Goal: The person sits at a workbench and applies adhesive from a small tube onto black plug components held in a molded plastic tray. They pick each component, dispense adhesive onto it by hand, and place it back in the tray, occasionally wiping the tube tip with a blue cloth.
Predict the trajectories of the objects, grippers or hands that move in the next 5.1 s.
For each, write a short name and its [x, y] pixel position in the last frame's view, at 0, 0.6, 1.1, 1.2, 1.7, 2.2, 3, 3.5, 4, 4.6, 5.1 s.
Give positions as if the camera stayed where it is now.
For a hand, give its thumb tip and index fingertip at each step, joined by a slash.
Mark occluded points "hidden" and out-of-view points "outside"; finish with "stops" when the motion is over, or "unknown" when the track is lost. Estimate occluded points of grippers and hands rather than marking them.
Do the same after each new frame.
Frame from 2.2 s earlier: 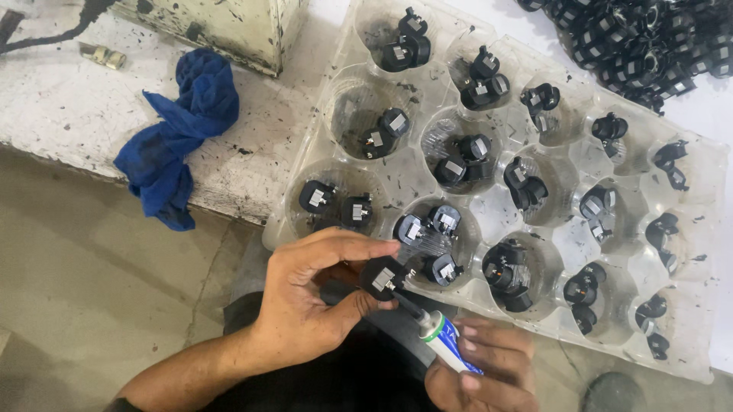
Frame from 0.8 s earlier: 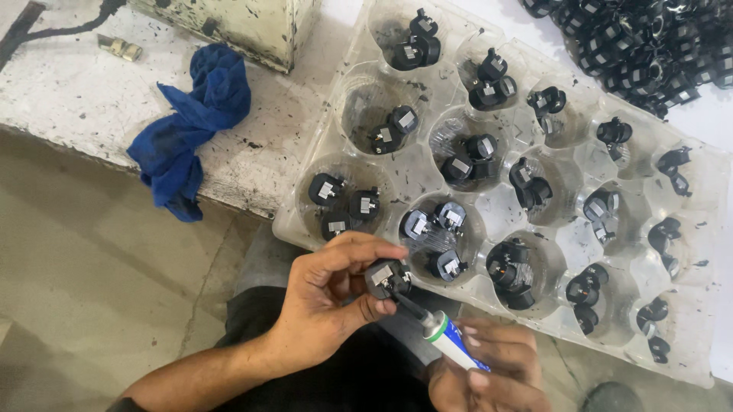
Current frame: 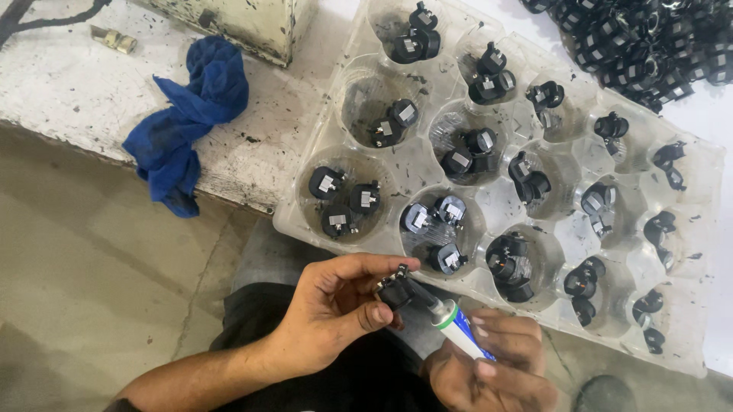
white and blue adhesive tube: [459, 328] [501, 348] [505, 339] [511, 335] [522, 331] [509, 320] [435, 326] [438, 321] [440, 322] [438, 326] [458, 342]
black plug component: [395, 290] [385, 265] [368, 89] [374, 90] hidden hidden [370, 90] stops
black plug component: [385, 132] [385, 132] [385, 132] [385, 132] hidden hidden [369, 266] [383, 263] [388, 262] [386, 262] [401, 297]
left hand: [387, 310]/[401, 265] [387, 290]/[398, 241] [357, 101]/[376, 84] [364, 97]/[372, 86] [412, 147]/[376, 114] [397, 148]/[367, 106] [377, 283]/[383, 238] [374, 276]/[394, 235] [379, 280]/[397, 237] [382, 281]/[394, 234] [397, 320]/[415, 269]
right hand: [464, 340]/[494, 359] [509, 347]/[549, 373] [514, 346]/[543, 371] [522, 343]/[552, 365] [537, 344]/[556, 360] [523, 332]/[549, 348] [440, 341]/[473, 350] [440, 331]/[471, 347] [441, 330]/[469, 349] [439, 331]/[469, 352] [468, 346]/[496, 371]

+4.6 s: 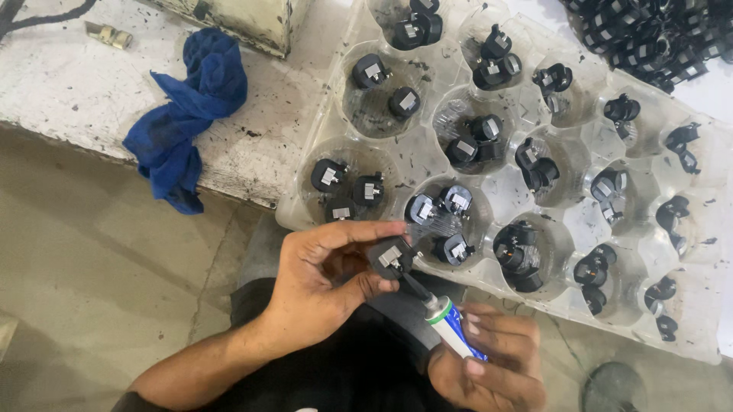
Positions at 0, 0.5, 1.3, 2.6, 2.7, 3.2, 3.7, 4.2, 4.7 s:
white and blue adhesive tube: [449, 326] [470, 343] [460, 333] [489, 333] [489, 331] [485, 325] [519, 315] [494, 298] [473, 306]
black plug component: [391, 257] [408, 295] [397, 290] [372, 119] [375, 118] [377, 120] [379, 123] stops
black plug component: [404, 102] [404, 102] [404, 102] [404, 102] [404, 102] [415, 105] [427, 108] [396, 266] [398, 250]
left hand: [387, 278]/[399, 227] [404, 322]/[423, 266] [386, 306]/[402, 270] [395, 148]/[363, 116] [400, 145]/[370, 107] [405, 128]/[423, 122] [435, 130]/[464, 97] [413, 282]/[407, 233] [414, 265]/[425, 227]
right hand: [449, 331]/[483, 354] [481, 347]/[513, 373] [467, 334]/[506, 360] [490, 340]/[526, 361] [493, 338]/[526, 358] [484, 331]/[515, 350] [528, 326]/[551, 343] [499, 304]/[526, 319] [482, 329]/[504, 328]

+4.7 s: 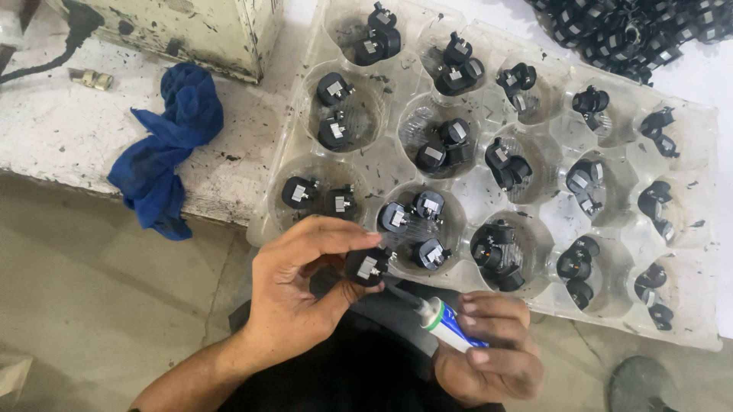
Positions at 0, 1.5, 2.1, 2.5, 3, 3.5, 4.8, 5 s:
white and blue adhesive tube: [446, 324] [441, 325] [443, 328] [445, 330] [443, 324] [491, 341] [491, 318] [489, 322]
black plug component: [366, 265] [371, 273] [386, 296] [382, 295] [377, 293] [372, 124] stops
left hand: [372, 283]/[375, 241] [378, 298]/[381, 247] [383, 322]/[397, 270] [372, 317]/[395, 273] [368, 317]/[384, 272] [372, 150]/[380, 102] [402, 135]/[408, 92] [435, 156]/[434, 121]
right hand: [455, 351]/[482, 347] [450, 325]/[472, 348] [449, 325]/[478, 356] [449, 326]/[477, 355] [457, 337]/[478, 350] [493, 342]/[528, 370] [491, 318]/[519, 341] [488, 323]/[516, 346]

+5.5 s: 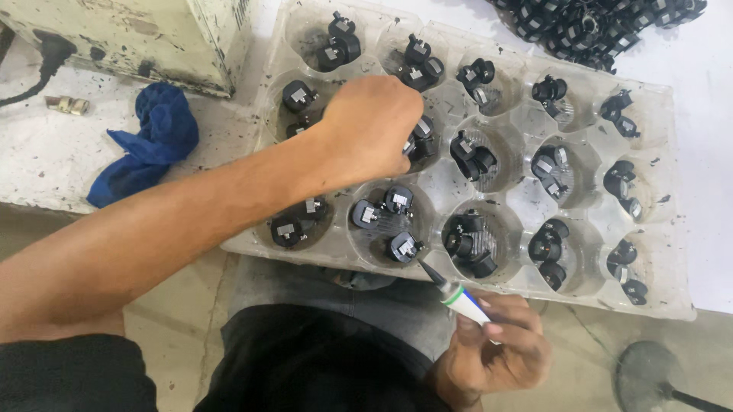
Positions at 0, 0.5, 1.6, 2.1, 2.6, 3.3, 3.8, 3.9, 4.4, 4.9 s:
white and blue adhesive tube: [465, 304] [466, 301] [415, 300] [425, 305] [434, 310] [436, 316] [427, 326] [426, 319] [482, 332] [475, 315]
black plug component: [407, 147] [338, 256] [349, 248] [357, 249] [359, 259] [372, 282] [364, 290] [363, 288] [374, 112] hidden
left hand: [397, 160]/[391, 136] [369, 267]/[341, 212] [344, 267]/[350, 217] [352, 271]/[359, 221] [361, 281]/[366, 228] [362, 304]/[377, 258] [348, 300]/[370, 269] [347, 298]/[371, 266] [380, 141]/[377, 90] [377, 125]/[384, 124]
right hand: [471, 309]/[498, 325] [467, 306]/[498, 321] [418, 297]/[442, 323] [430, 307]/[450, 326] [435, 308]/[466, 335] [441, 315]/[470, 342] [435, 317]/[461, 348] [432, 317]/[456, 343] [490, 331]/[524, 362] [476, 313]/[507, 339]

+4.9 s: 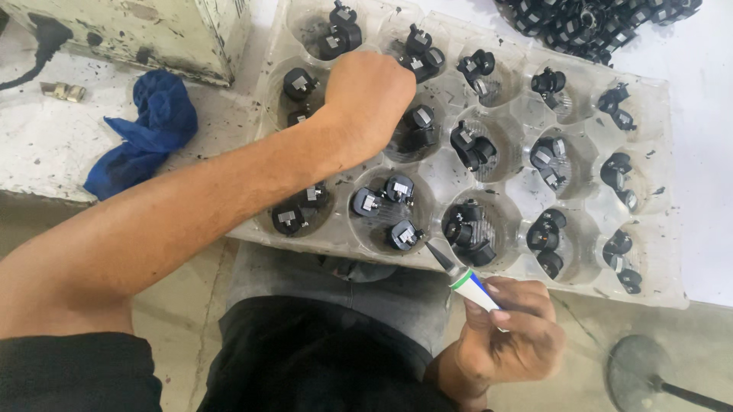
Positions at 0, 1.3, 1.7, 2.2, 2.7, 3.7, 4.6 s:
white and blue adhesive tube: [473, 291] [457, 276] [448, 282] [429, 276] [426, 275] [448, 287] [428, 277]
black plug component: [418, 138] [343, 238] [375, 232] [369, 224] [370, 226] [375, 245] [372, 249]
left hand: [377, 108]/[384, 107] [359, 244]/[325, 195] [374, 237]/[381, 200] [366, 225]/[373, 180] [363, 230]/[373, 187] [370, 252]/[380, 208] [364, 260]/[378, 219]
right hand: [474, 288]/[504, 313] [455, 280]/[489, 293] [447, 283]/[483, 299] [430, 271]/[459, 292] [424, 278]/[448, 292] [446, 279]/[474, 305] [427, 273]/[457, 294]

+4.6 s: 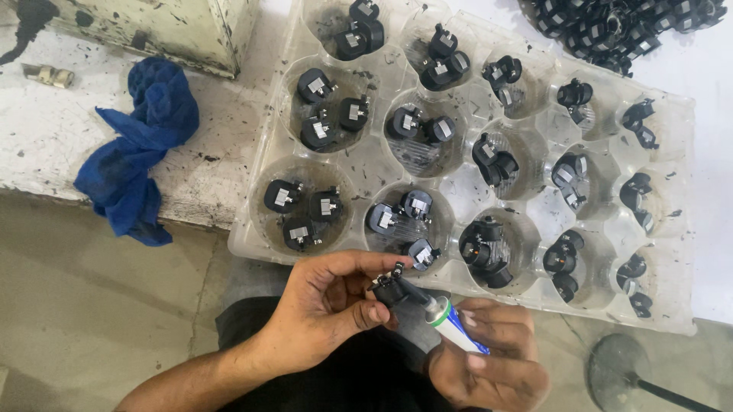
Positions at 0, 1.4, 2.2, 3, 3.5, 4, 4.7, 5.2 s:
white and blue adhesive tube: [451, 326] [519, 380] [538, 387] [493, 343] [448, 341] [452, 334] [454, 343] [487, 375]
black plug component: [389, 287] [433, 161] [428, 171] stops
black plug component: [440, 129] [440, 129] hidden [381, 297] [365, 266] [385, 262] [385, 264] [396, 296]
left hand: [386, 311]/[400, 262] [415, 174]/[448, 155] [457, 153]/[460, 135] [411, 315]/[368, 308] [364, 291]/[371, 245] [379, 294]/[396, 242] [377, 300]/[396, 248] [396, 342]/[407, 277]
right hand: [449, 320]/[484, 351] [521, 382]/[558, 411] [542, 398]/outside [489, 347]/[529, 369] [452, 328]/[491, 365] [453, 330]/[480, 361] [454, 341]/[482, 373] [488, 365]/[522, 408]

